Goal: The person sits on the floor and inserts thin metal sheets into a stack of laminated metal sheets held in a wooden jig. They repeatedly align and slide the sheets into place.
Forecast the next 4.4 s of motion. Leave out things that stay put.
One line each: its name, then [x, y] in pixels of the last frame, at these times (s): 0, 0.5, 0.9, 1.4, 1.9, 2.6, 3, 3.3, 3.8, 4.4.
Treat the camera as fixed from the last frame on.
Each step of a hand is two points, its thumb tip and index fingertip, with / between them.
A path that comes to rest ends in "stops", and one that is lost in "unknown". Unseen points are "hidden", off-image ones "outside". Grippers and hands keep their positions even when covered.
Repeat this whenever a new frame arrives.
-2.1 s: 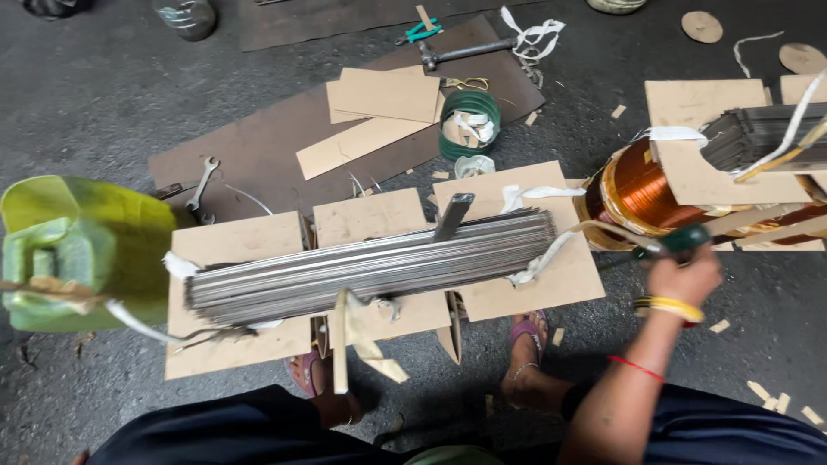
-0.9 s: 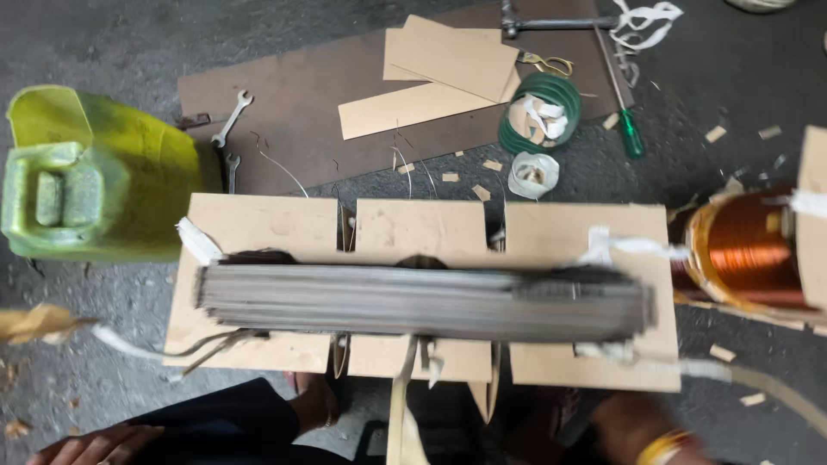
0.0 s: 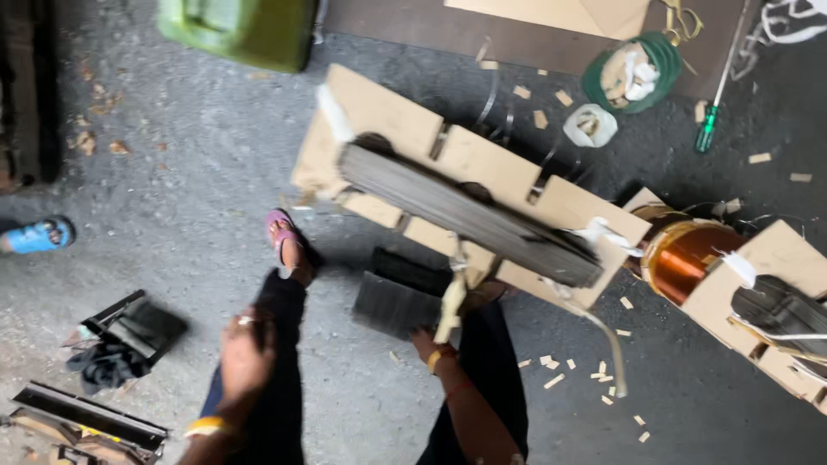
yellow-green cut-open jerrycan: [239, 31] [239, 31] [239, 31] [259, 7] [145, 96] [123, 125] stops
small metal stool: [401, 297] [380, 297] [380, 297] [380, 297] hidden hidden hidden hidden hidden hidden
large brown board: [543, 36] [543, 36] [543, 36] [543, 36] [543, 36] outside outside outside outside outside
left hand: [272, 333]/[269, 314] [208, 329]/[219, 315] [176, 259]/[177, 244] [260, 53]/[239, 48] [108, 160]/[83, 156] outside outside outside unknown
right hand: [416, 337]/[409, 324] [279, 328]/[276, 307] [140, 241]/[130, 209] [195, 169]/[203, 138] [255, 105]/[273, 87] [361, 83]/[372, 99] [365, 71]/[366, 81] [369, 61]/[376, 70] outside [393, 53]/[407, 49]

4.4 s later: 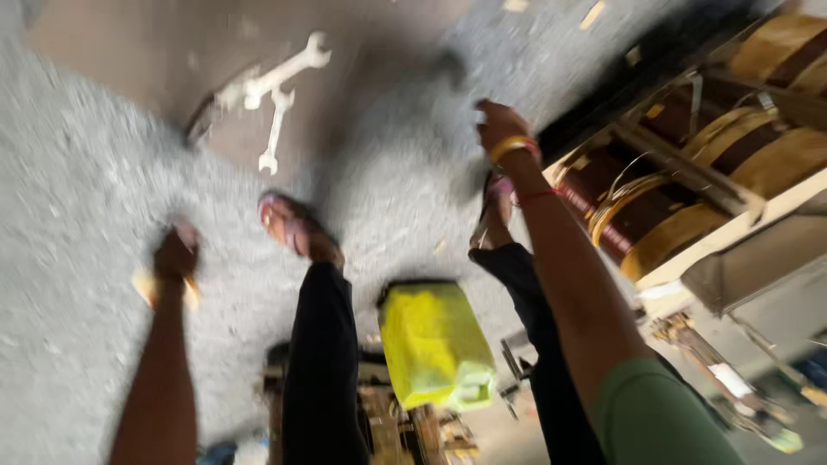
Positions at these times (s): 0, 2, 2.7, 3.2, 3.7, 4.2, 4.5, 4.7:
bundle of notched metal sheets: hidden hidden hidden outside [558, 0] [731, 49] outside outside
left hand: [205, 222]/[185, 209] outside outside outside outside [708, 90]/[673, 83] outside outside

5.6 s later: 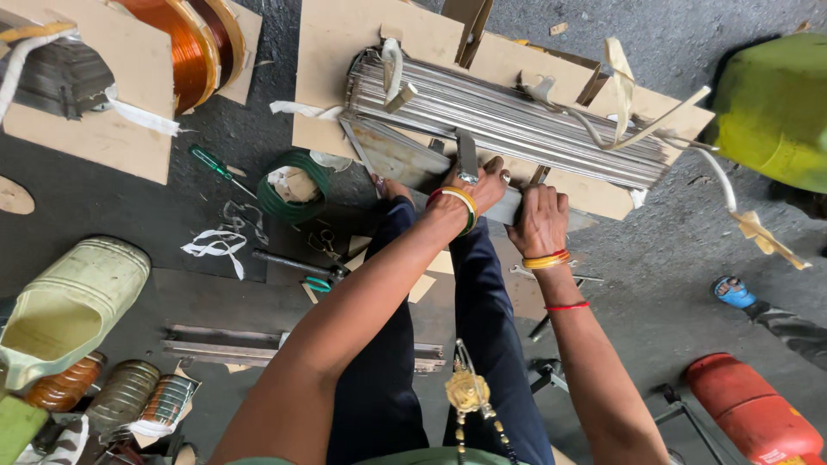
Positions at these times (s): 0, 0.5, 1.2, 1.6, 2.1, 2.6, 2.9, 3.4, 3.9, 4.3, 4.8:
small metal stool: hidden hidden outside outside outside [691, 1] [788, 127] [631, 256] [454, 233] [434, 238] [431, 248]
bundle of notched metal sheets: [459, 178] [467, 178] [482, 193] [491, 222] [488, 204] [472, 145] [489, 135] [474, 150] [464, 178] [441, 183] [459, 172]
left hand: [488, 185]/[491, 178] [484, 195]/[505, 162] [463, 201]/[489, 174] [452, 230]/[465, 203] [466, 211]/[486, 192] [488, 160]/[509, 132] [507, 148]/[520, 128] [476, 158]/[495, 136] [452, 180]/[483, 148] [447, 181]/[475, 156] [472, 188]/[496, 151]
right hand: [510, 227]/[523, 191] [516, 202]/[529, 175] outside outside outside unknown

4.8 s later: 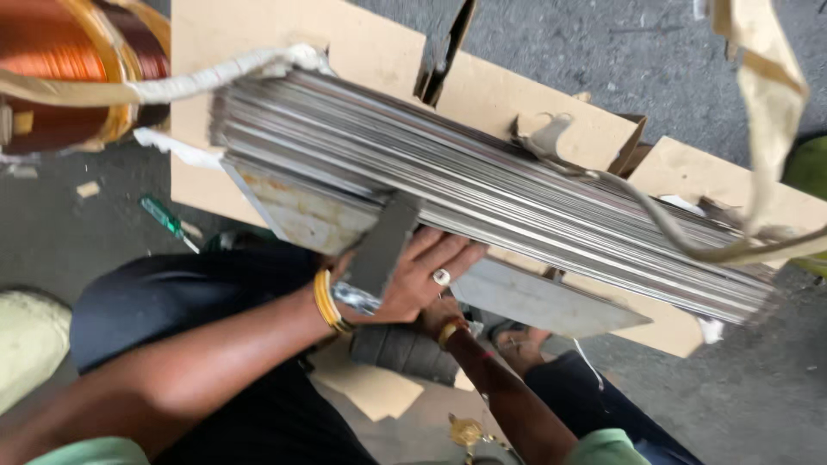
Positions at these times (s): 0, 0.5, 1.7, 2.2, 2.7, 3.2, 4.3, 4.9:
bundle of notched metal sheets: [433, 262] [461, 204] [449, 232] [453, 232] [468, 240] [448, 234] stops
thin notched metal sheet: hidden hidden hidden hidden hidden [451, 235] [438, 190] [432, 203]
left hand: [448, 286]/[481, 240] [456, 227]/[500, 200] [389, 249]/[431, 200] [440, 256]/[459, 205] [446, 257]/[460, 222] [289, 167]/[289, 168] [211, 88]/[211, 94] [210, 74]/[194, 81]
right hand: [400, 323]/[421, 302] [412, 280]/[436, 263] [491, 288]/[515, 231] [470, 271]/[508, 229] [479, 267]/[525, 246] [524, 273]/[522, 260] [520, 220]/[533, 221] [519, 264]/[524, 249]

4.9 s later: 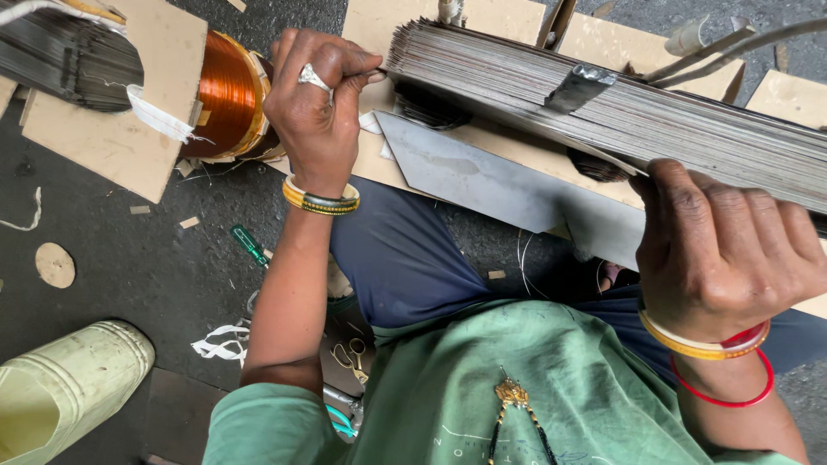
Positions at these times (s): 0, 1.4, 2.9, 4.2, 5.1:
thin notched metal sheet: [569, 139] [592, 150] [596, 151] [602, 156] hidden
left hand: [372, 63]/[366, 63] [515, 133]/[512, 123] [476, 111]/[470, 111] [497, 140]/[505, 134] [543, 239]/[553, 170]
right hand: [658, 191]/[664, 171] [698, 175]/[695, 185] [731, 192]/[735, 198] [696, 212]/[707, 209] [576, 245]/[608, 195]

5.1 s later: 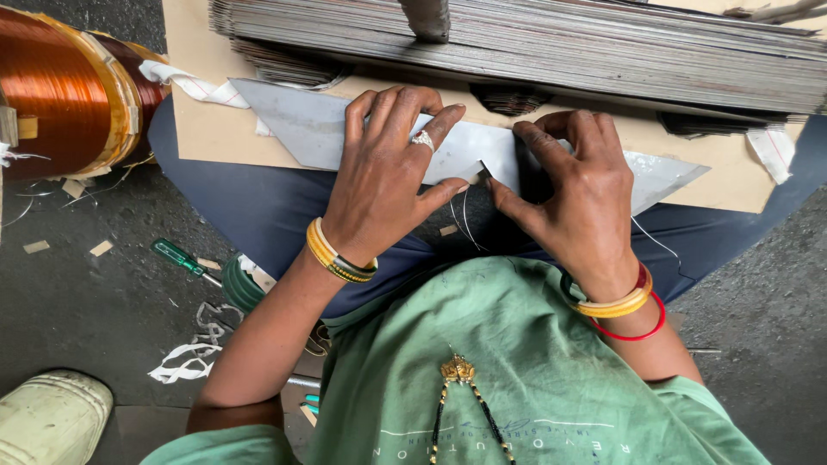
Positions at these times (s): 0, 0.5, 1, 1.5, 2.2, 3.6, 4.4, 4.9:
bundle of notched metal sheets: [472, 149] [473, 146] [470, 144] [476, 149] [478, 183] [503, 167] stops
thin notched metal sheet: hidden hidden hidden hidden [485, 157] [533, 178] [515, 158] [551, 109]
left hand: [464, 187]/[458, 109] [463, 176]/[452, 110] [465, 181]/[451, 108] [463, 169]/[452, 101] [460, 178]/[463, 126] [478, 186]/[469, 123] [474, 157]/[511, 141] [496, 112]/[549, 84]
right hand: [500, 187]/[521, 125] [499, 184]/[522, 122] [497, 177]/[522, 122] [492, 189]/[523, 124] [487, 189]/[516, 143] [512, 204]/[511, 177] [748, 198]/[758, 165] [815, 143]/[813, 138]

